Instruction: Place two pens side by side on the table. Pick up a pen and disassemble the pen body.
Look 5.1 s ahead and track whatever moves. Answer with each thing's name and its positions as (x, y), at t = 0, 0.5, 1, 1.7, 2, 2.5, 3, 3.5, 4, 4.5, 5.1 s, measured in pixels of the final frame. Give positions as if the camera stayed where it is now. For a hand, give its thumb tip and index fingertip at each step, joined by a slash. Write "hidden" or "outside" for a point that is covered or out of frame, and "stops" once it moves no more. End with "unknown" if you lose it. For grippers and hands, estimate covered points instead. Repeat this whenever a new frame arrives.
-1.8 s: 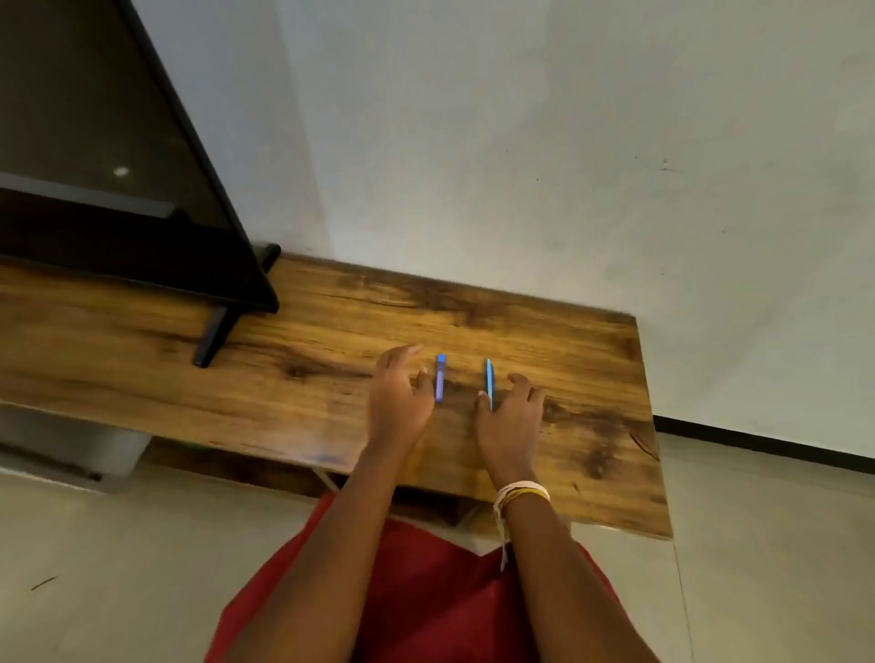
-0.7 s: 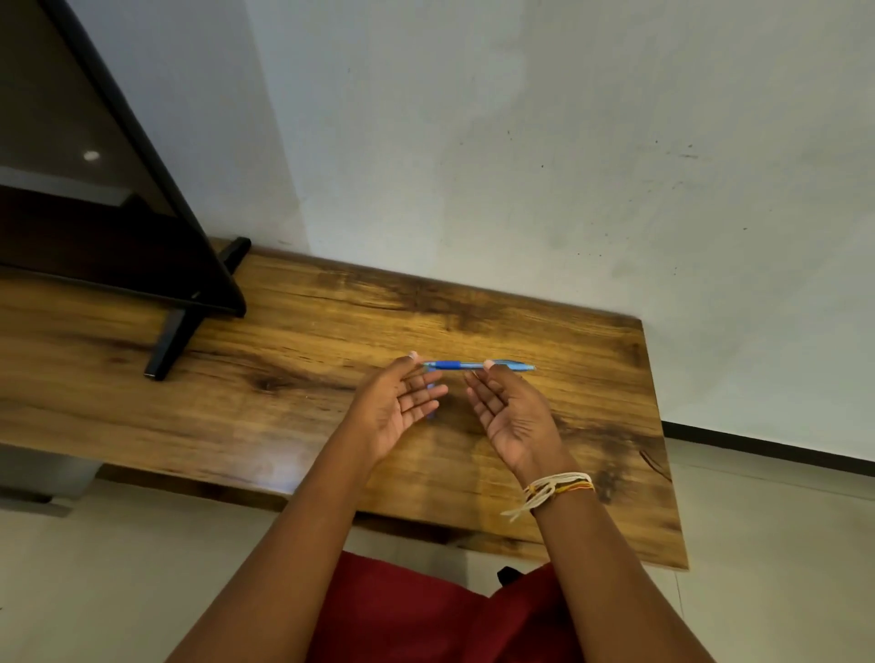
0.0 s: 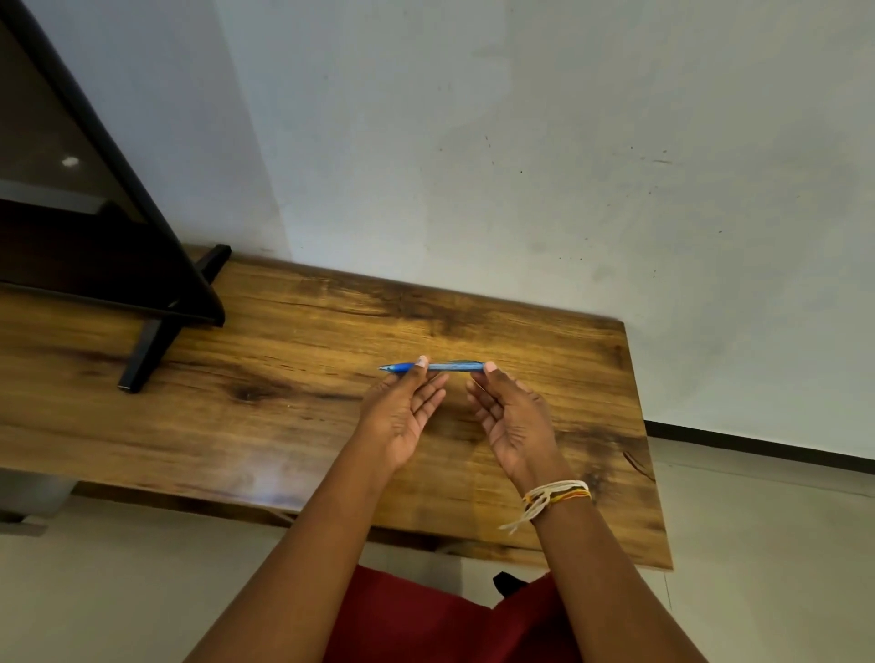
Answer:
blue mechanical pencil: (437, 368) (443, 377) (447, 382) (453, 374) (458, 376) (452, 374) (454, 373) (461, 378) (463, 378) (462, 378) (469, 380)
tiny white pencil eraser: hidden hidden (498, 374) (504, 377) (504, 392) (494, 397) (497, 397) (507, 397) hidden hidden (529, 411)
left hand: (430, 363)/(434, 360) (458, 368)/(464, 370) (460, 373)/(466, 376) (465, 366)/(471, 372) (467, 367)/(473, 374) (460, 366)/(467, 370) (461, 365)/(466, 370) (470, 371)/(468, 371) (471, 372)/(469, 373) (472, 375)/(469, 378) (478, 377)/(473, 383)
right hand: (482, 368)/(480, 366) (495, 373)/(487, 371) (507, 370)/(501, 369) (543, 392)/(535, 392) (539, 392)/(535, 386) (538, 389)/(534, 382) (546, 398)/(559, 388) (506, 404)/(508, 400) (510, 399)/(504, 398) (540, 399)/(541, 397) (548, 422)/(542, 412)

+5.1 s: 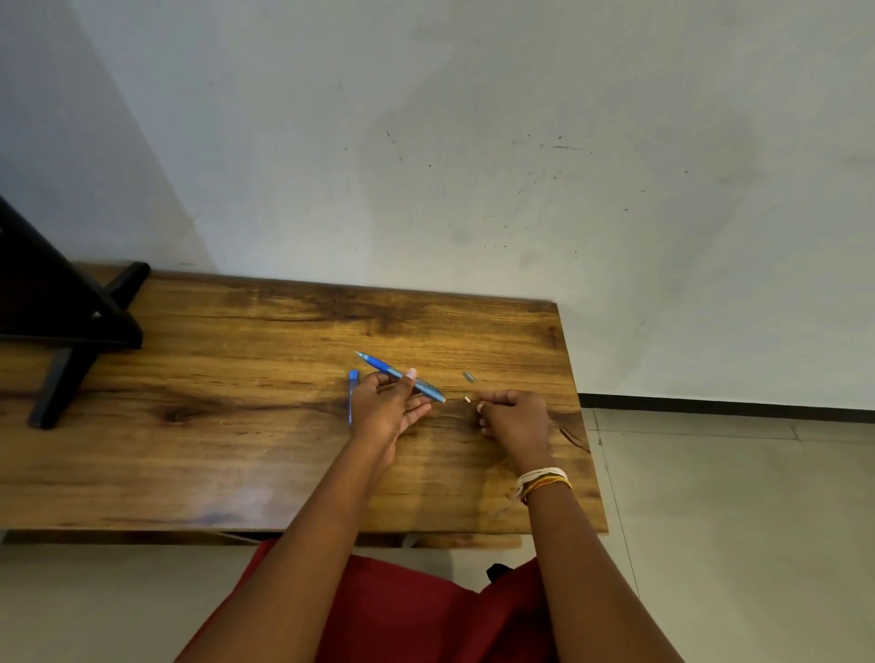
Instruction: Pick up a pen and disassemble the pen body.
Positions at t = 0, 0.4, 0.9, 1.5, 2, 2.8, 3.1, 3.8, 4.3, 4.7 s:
translucent purple lead case: (351, 399) (351, 399) (355, 395) (359, 390) (347, 365) (327, 374) (325, 375) (310, 367) (319, 371) (340, 369)
blue square lead case cap: (353, 375) (353, 375) (364, 375) (377, 375) (395, 366) (377, 376) (376, 375) (372, 394) (370, 407) (370, 407)
left hand: (411, 373)/(407, 378) (418, 379)/(414, 383) (360, 376)/(359, 376) (368, 404)/(361, 398) (369, 385)/(355, 369) (358, 370)/(367, 368) (356, 370)/(366, 367) (336, 364)/(351, 366) (343, 366)/(346, 368) (356, 365)/(361, 366)
right hand: (486, 408)/(480, 399) (439, 409)/(440, 397) (423, 399)/(429, 398) (407, 371)/(405, 372) (390, 368)/(393, 367) (373, 378)/(376, 373) (371, 377)/(374, 370) (382, 388)/(380, 386) (380, 385)/(372, 390) (380, 381)/(369, 382)

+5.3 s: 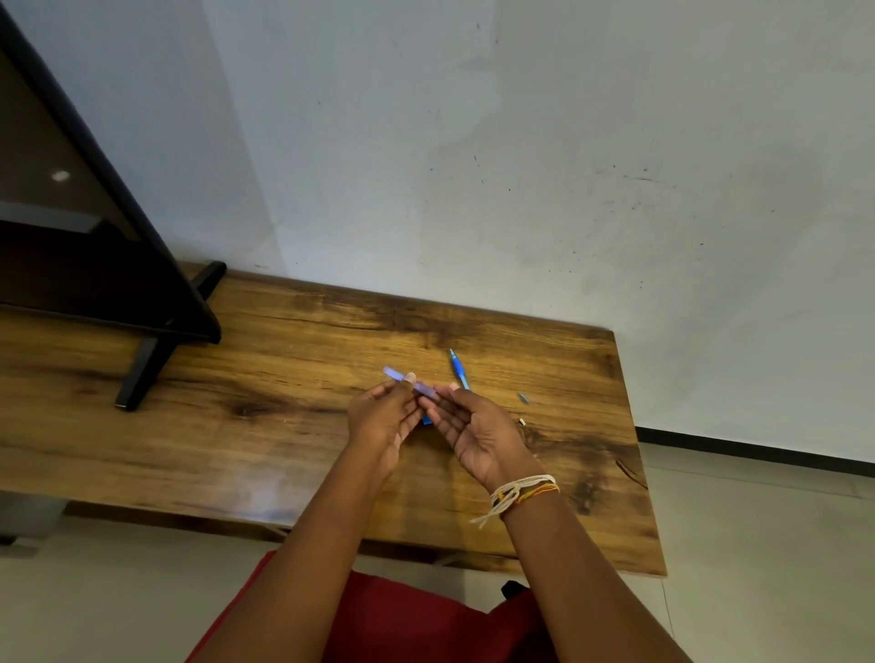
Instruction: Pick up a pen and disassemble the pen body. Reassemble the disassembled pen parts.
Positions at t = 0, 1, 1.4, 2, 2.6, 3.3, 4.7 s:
blue mechanical pencil: (463, 383) (463, 383) (463, 383) (463, 383) (463, 383) (463, 383) (447, 348)
translucent purple lead case: (410, 383) (398, 386) (399, 387) (410, 395) (402, 413) (401, 399) (401, 399)
left hand: (417, 378)/(418, 378) (406, 380)/(413, 384) (405, 380)/(412, 385) (411, 391)/(415, 396) (405, 405)/(395, 410) (461, 403)/(464, 416) (454, 347)/(461, 354)
right hand: (446, 386)/(428, 390) (448, 373)/(448, 379) (476, 375)/(473, 379) (481, 384)/(477, 388) (480, 384)/(480, 386) (520, 394)/(517, 398) (517, 351)/(518, 348)

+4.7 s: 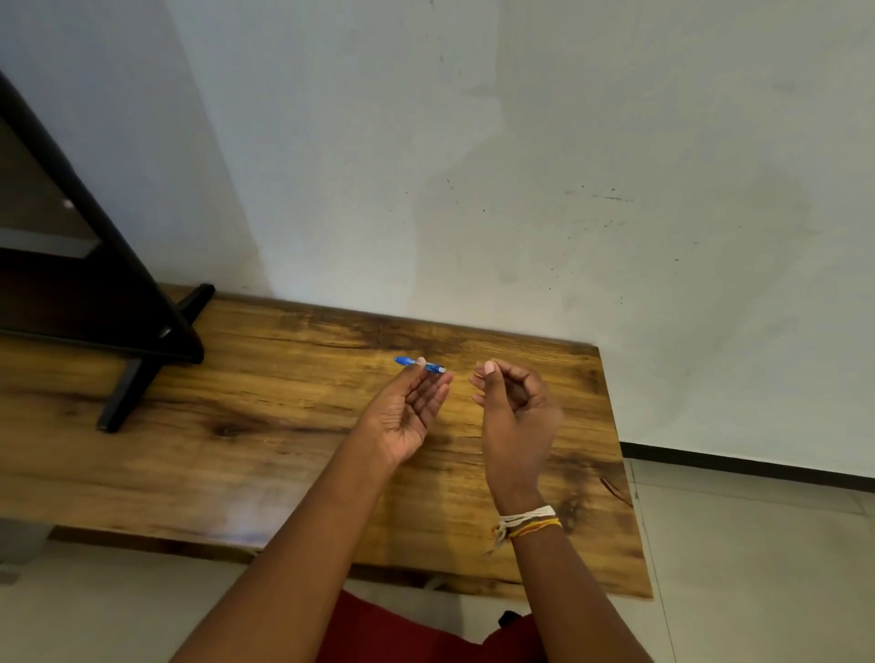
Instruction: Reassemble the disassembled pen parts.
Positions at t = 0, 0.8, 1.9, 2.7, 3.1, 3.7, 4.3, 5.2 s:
blue mechanical pencil: (420, 365) (410, 366) (422, 389) (426, 389) (420, 387) stops
tiny white pencil eraser: hidden hidden (505, 439) (473, 396) (466, 393) hidden hidden (463, 393)
left hand: (432, 364)/(439, 371) (426, 364)/(436, 371) (450, 391)/(455, 392) (450, 392)/(453, 394) (444, 389)/(448, 390) (441, 388)/(447, 387) (443, 390)/(448, 389) (445, 394)/(448, 394)
right hand: (491, 367)/(492, 364) (469, 369)/(470, 363) (525, 414)/(518, 415) (478, 394)/(476, 391) (473, 394)/(466, 384) (467, 392)/(465, 381) (466, 392)/(463, 383) (520, 413)/(516, 405)

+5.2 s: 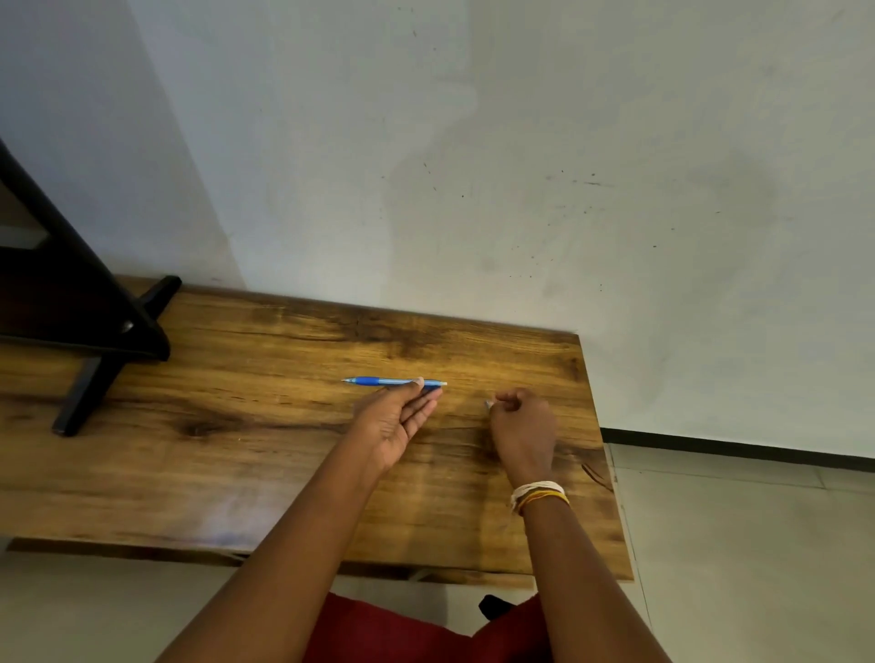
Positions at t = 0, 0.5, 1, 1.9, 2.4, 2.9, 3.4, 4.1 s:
blue mechanical pencil: (395, 383) (393, 385) (397, 385) (405, 383) (492, 389) (495, 388) (493, 386) (487, 365)
small light blue pencil cap: (489, 403) (471, 395) (451, 386) (454, 377) (532, 363) (543, 372) (541, 367) (522, 327)
left hand: (426, 385)/(429, 385) (423, 390)/(427, 389) (423, 387)/(427, 385) (435, 384)/(432, 380) (432, 390)/(433, 387) (429, 393)/(444, 405) (416, 386)/(444, 411) (425, 391)/(454, 419)
right hand: (501, 403)/(497, 395) (473, 405)/(473, 405) (450, 387)/(452, 387) (445, 384)/(442, 382) (529, 366)/(511, 358) (548, 364)/(526, 381) (545, 357)/(523, 379) (522, 314)/(506, 352)

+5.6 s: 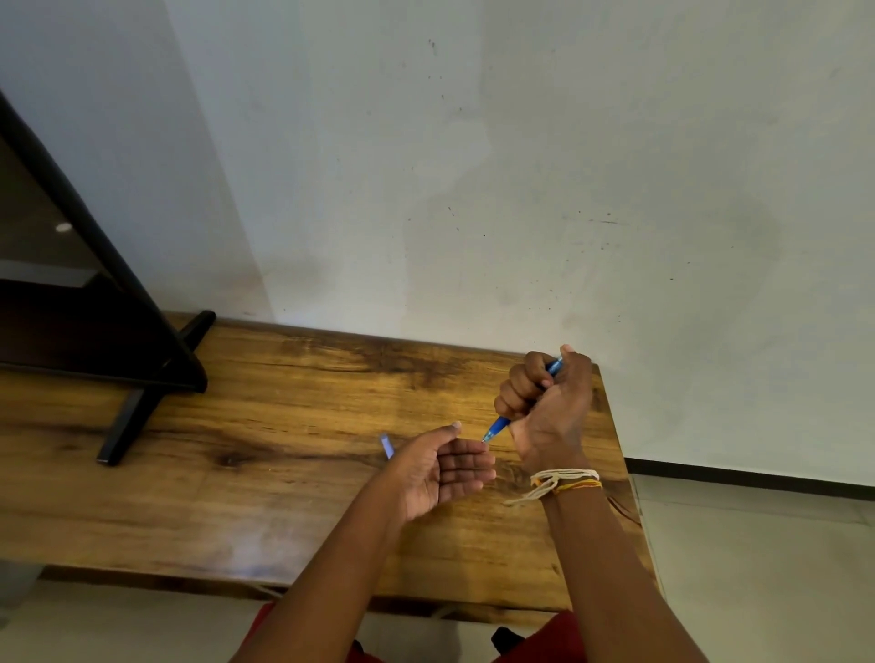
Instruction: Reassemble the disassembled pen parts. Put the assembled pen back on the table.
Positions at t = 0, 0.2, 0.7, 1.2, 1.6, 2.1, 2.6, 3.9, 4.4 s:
blue mechanical pencil: (524, 401) (531, 399) (536, 408) (532, 408) (531, 406) (528, 401) (524, 397) (488, 413) (473, 438)
small light blue pencil cap: (558, 364) (575, 365) (584, 387) (580, 378) (576, 372) (573, 364) (569, 359) hidden hidden
left hand: (464, 425)/(491, 453) (463, 422)/(491, 447) (471, 422)/(493, 444) (483, 444)/(489, 450) (485, 443)/(490, 452) (457, 409)/(485, 449) (448, 410)/(482, 449) (409, 434)/(403, 442) (398, 442)/(385, 460)
right hand: (558, 347)/(547, 390) (576, 354)/(557, 393) (589, 374)/(569, 404) (578, 365)/(564, 399) (575, 359)/(560, 398) (571, 353)/(559, 390) (568, 349)/(555, 383) (487, 395)/(488, 390) (467, 416)/(468, 417)

